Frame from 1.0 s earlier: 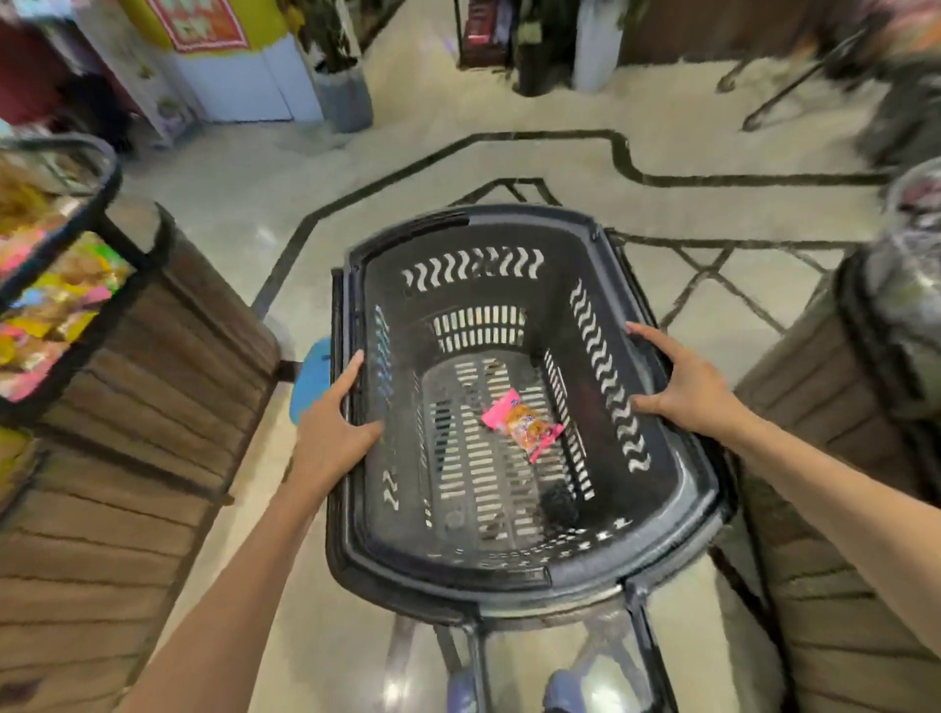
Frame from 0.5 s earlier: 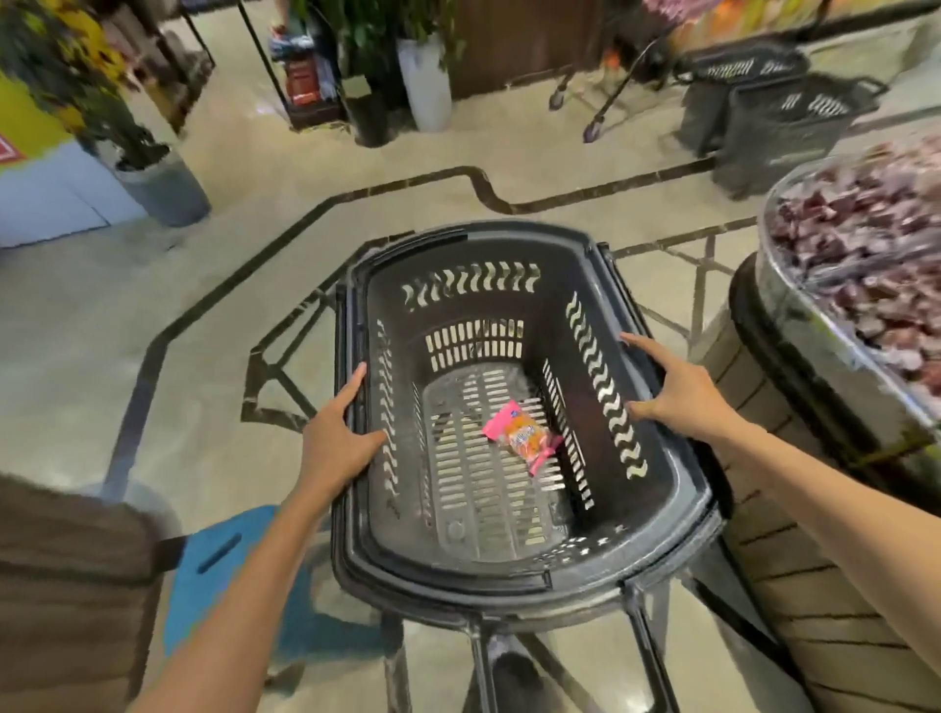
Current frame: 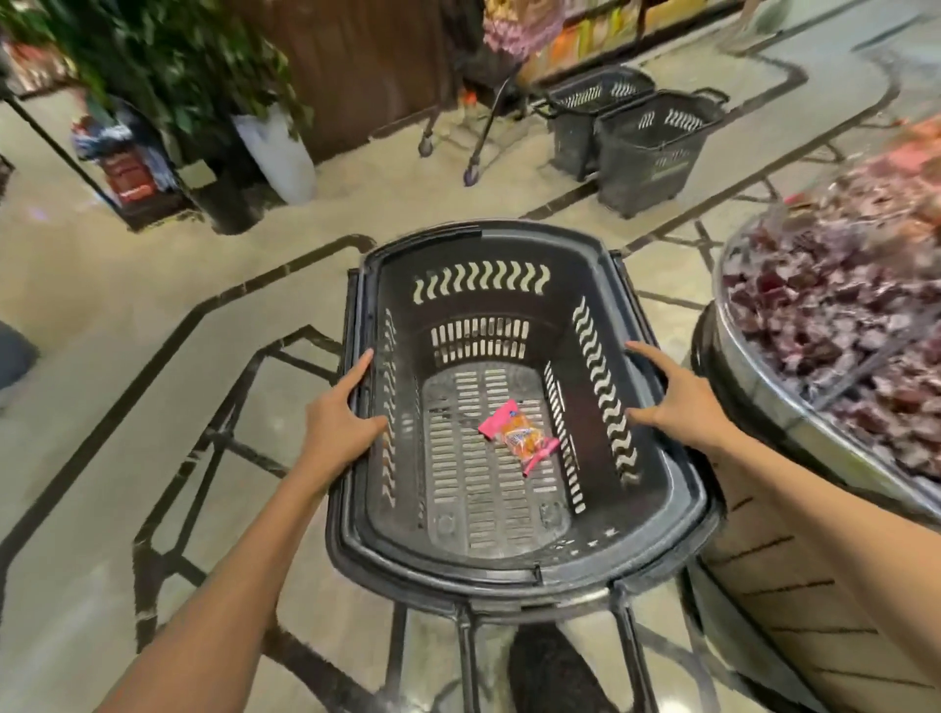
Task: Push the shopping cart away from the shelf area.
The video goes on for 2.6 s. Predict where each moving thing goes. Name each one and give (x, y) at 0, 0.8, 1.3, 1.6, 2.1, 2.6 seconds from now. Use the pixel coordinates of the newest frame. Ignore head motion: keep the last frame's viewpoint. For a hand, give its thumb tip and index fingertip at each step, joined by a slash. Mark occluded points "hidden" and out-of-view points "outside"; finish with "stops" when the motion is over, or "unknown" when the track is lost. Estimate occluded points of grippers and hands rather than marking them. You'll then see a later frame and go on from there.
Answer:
black plastic shopping basket: (512, 419) (584, 171) (682, 146) (730, 164) (753, 217) (766, 215)
left hand: (384, 416)/(371, 343) (524, 149)/(537, 112) (634, 122)/(652, 94) (687, 140)/(706, 119) (713, 199)/(730, 180) (727, 197)/(746, 176)
right hand: (623, 413)/(624, 344) (641, 201)/(671, 169) (725, 178)/(760, 152) (761, 198)/(797, 178) (780, 247)/(808, 234) (792, 246)/(820, 231)

